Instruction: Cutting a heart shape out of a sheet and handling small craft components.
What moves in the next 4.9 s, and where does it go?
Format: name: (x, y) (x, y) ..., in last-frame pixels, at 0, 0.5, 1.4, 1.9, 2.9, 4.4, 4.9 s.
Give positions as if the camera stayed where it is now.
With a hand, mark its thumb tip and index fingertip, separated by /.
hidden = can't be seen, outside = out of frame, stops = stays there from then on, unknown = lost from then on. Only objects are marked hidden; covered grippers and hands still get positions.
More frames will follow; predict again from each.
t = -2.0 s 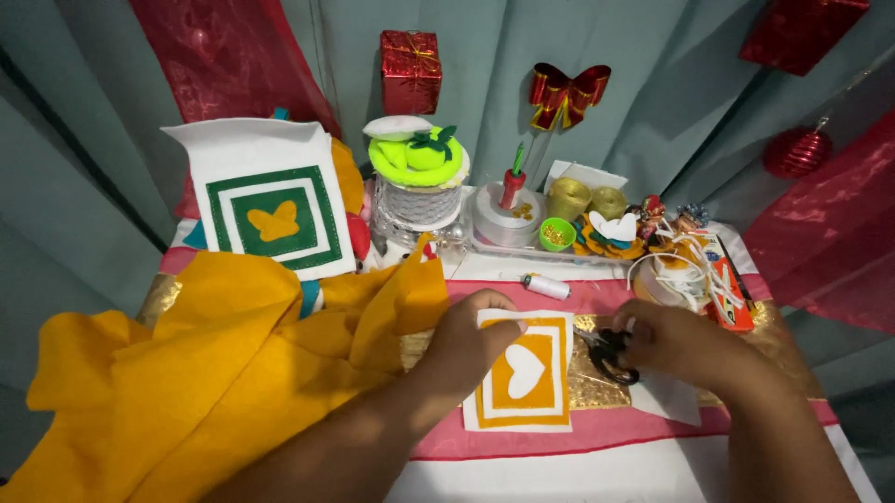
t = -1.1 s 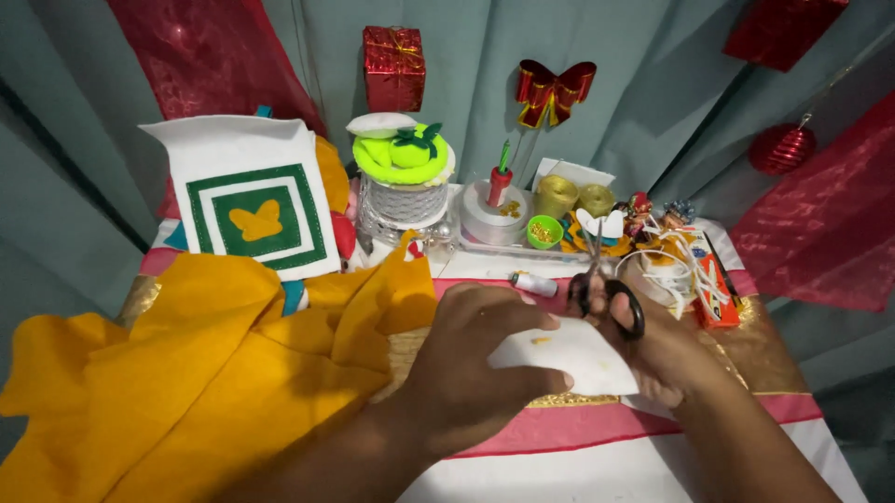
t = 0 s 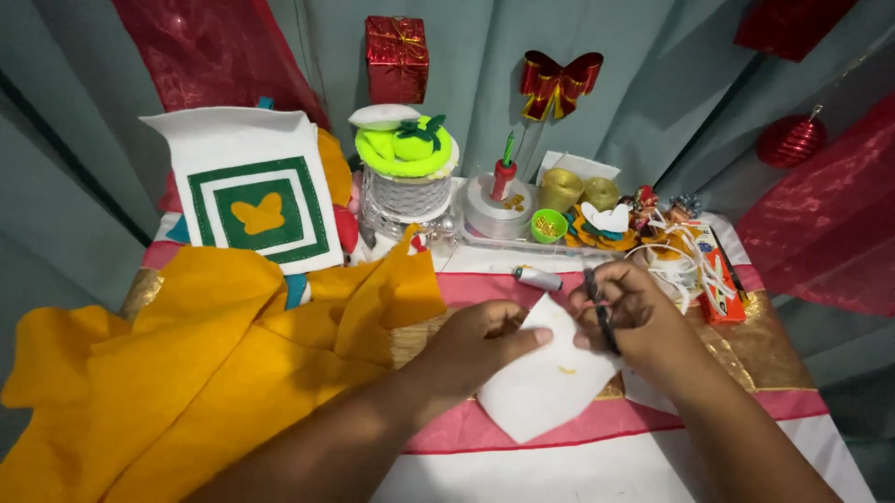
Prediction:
black-handled scissors: (598, 307) (604, 348) (578, 369) (580, 368) (583, 369) (604, 384) (604, 384)
left hand: (547, 340)/(534, 329) (529, 320)/(525, 331) (539, 330)/(531, 345) (541, 332)/(531, 348) (538, 330)/(527, 347) (533, 325)/(530, 338) (537, 319)/(534, 328)
right hand: (573, 341)/(593, 282) (629, 382)/(641, 341) (615, 404)/(607, 360) (612, 406)/(603, 362) (615, 417)/(605, 361) (580, 330)/(570, 314) (556, 311)/(552, 318)

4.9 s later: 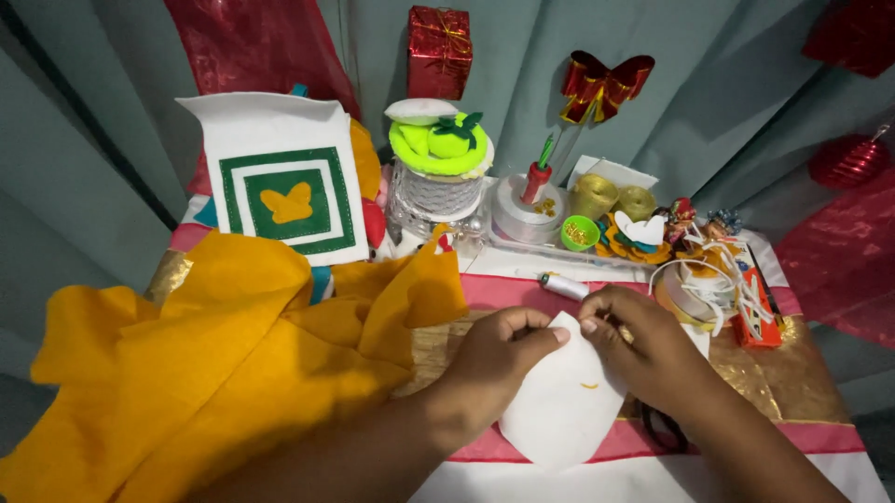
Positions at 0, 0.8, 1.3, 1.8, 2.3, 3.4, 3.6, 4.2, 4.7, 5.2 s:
white and yellow felt square with heart: (564, 393) (559, 402) (561, 394) (560, 395) (559, 403) (561, 418) (560, 415) (567, 396) (562, 363) (544, 337)
left hand: (567, 331)/(563, 339) (560, 337)/(568, 348) (559, 331)/(560, 344) (555, 329)/(562, 341) (561, 338)/(565, 350) (566, 349)/(568, 358) (564, 348)/(566, 363) (571, 349)/(573, 338) (550, 324)/(545, 310) (537, 306)/(529, 295)
right hand: (586, 323)/(581, 330) (583, 334)/(572, 333) (626, 306)/(627, 323) (602, 311)/(594, 300) (578, 337)/(573, 328) (585, 343)/(585, 341) (581, 347)/(583, 344) (568, 335)/(572, 334) (570, 347)/(568, 331) (572, 366)/(566, 352)

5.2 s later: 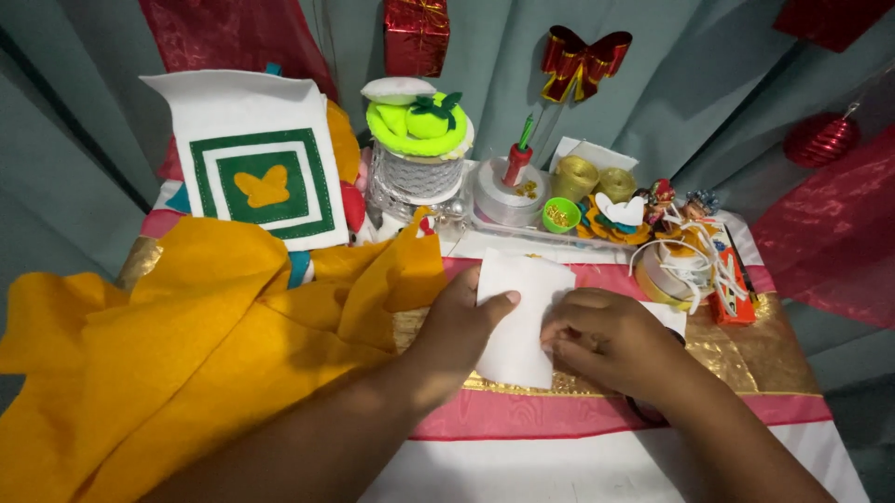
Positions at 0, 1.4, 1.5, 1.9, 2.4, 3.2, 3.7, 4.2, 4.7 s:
white and yellow felt square with heart: (523, 319) (553, 297) (556, 298) (536, 291) (530, 276) (537, 287) (532, 282) (529, 289) (530, 298)
left hand: (515, 287)/(509, 278) (531, 286)/(531, 283) (534, 288)/(531, 290) (485, 269)/(498, 279) (484, 260)/(498, 268) (492, 256)/(505, 267) (486, 252)/(498, 263) (487, 252)/(501, 255) (529, 303)/(501, 254)
right hand: (551, 347)/(545, 333) (599, 276)/(599, 257) (611, 263)/(604, 265) (611, 268)/(608, 244) (610, 271)/(626, 218) (597, 289)/(602, 303) (616, 286)/(616, 311) (595, 301)/(591, 294) (594, 297)/(594, 295)

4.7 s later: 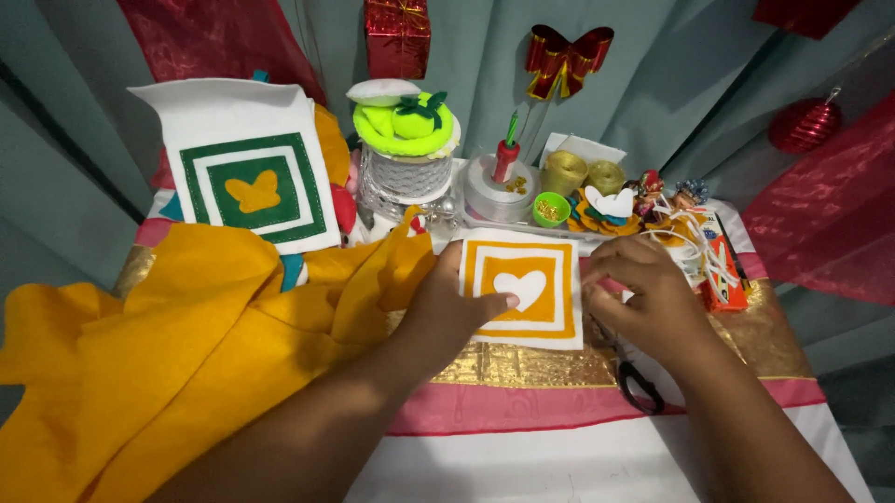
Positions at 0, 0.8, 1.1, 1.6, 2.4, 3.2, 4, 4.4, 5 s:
white and yellow felt square with heart: (520, 291) (509, 277) (511, 281) (516, 282) (544, 337) (772, 421) (792, 397) stops
white thread spool: hidden hidden hidden hidden hidden (546, 269) (546, 269) (572, 246) (610, 213)
white rectangular felt scrap: (657, 376) (657, 376) (657, 376) (657, 376) (657, 376) (657, 376) (711, 285) (496, 320) (510, 347)
left hand: (519, 295)/(491, 249) (510, 286)/(483, 236) (517, 288)/(489, 238) (513, 287)/(489, 244) (502, 279)/(506, 290) (498, 260)/(512, 257) (476, 280)/(483, 281) (494, 292)/(487, 233) (502, 328)/(506, 276)
right hand: (584, 288)/(584, 286) (596, 282)/(589, 286) (573, 335)/(573, 336) (612, 312)/(599, 316) (576, 306)/(569, 291) (751, 370)/(736, 356) (744, 274)/(758, 272) (543, 246)/(535, 238) (612, 229)/(620, 201)

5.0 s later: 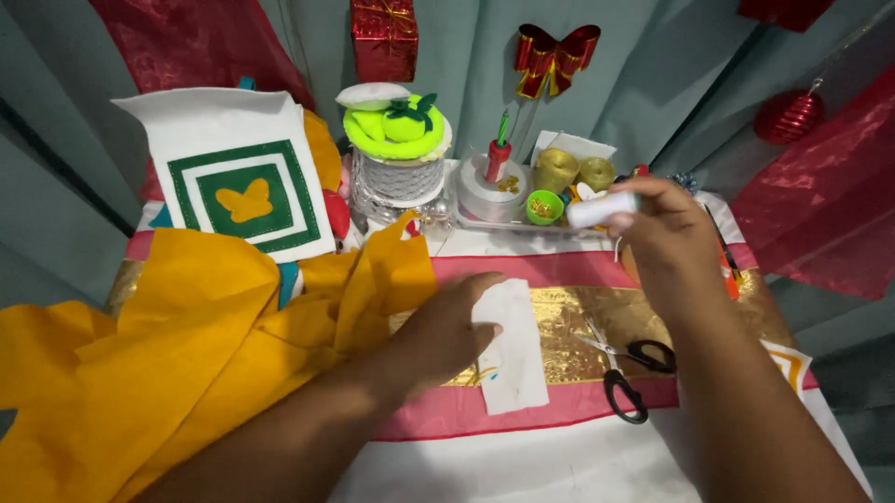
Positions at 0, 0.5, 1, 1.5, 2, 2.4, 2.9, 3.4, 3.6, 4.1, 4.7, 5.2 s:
white thread spool: (603, 210) (524, 284) (488, 252) (520, 305) (522, 297) (502, 274) (502, 270) (498, 271) (506, 285) (514, 284) (520, 295) (524, 293)
white rectangular felt scrap: (509, 345) (518, 361) stops
left hand: (499, 327)/(502, 275) (514, 298)/(518, 267) (483, 270)/(472, 242) (508, 311)/(509, 291) (508, 301)/(510, 280) (488, 278)/(483, 264) (486, 275)/(482, 267) (478, 271)/(477, 265) (487, 277)/(485, 270) (493, 286)/(492, 273) (500, 300)/(499, 281) (500, 305)/(499, 282)
right hand: (605, 225)/(612, 197) (538, 305)/(530, 249) (615, 239)/(605, 249) (521, 321)/(525, 249) (511, 313)/(504, 281) (575, 253)/(564, 264) (690, 201)/(688, 213) (633, 223)/(667, 178) (509, 310)/(509, 266) (559, 254)/(551, 251) (541, 285)/(532, 244) (593, 244)/(598, 256)

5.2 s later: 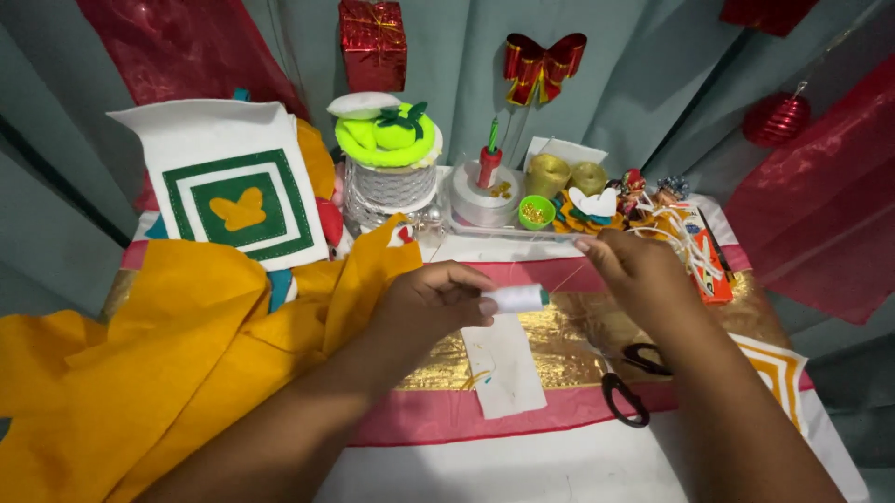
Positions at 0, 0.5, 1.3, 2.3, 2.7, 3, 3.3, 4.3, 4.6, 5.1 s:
white thread spool: (515, 298) (513, 293) (505, 303) (514, 321) (519, 331) (500, 289) (507, 318) (526, 279) (629, 209) (503, 263)
left hand: (493, 310)/(491, 287) (495, 306)/(491, 285) (497, 324)/(495, 303) (490, 317)/(494, 297) (486, 314)/(495, 297) (484, 300)/(488, 285) (494, 322)/(496, 299) (469, 280)/(479, 269) (457, 268)/(462, 251) (412, 241)/(427, 224)
right hand: (585, 248)/(590, 260) (530, 320)/(531, 239) (530, 292)/(524, 306) (525, 318)/(513, 327) (526, 318)/(514, 327) (518, 327)/(513, 336) (531, 281)/(511, 272) (526, 298)/(527, 272) (617, 219)/(631, 199) (521, 275)/(508, 247)

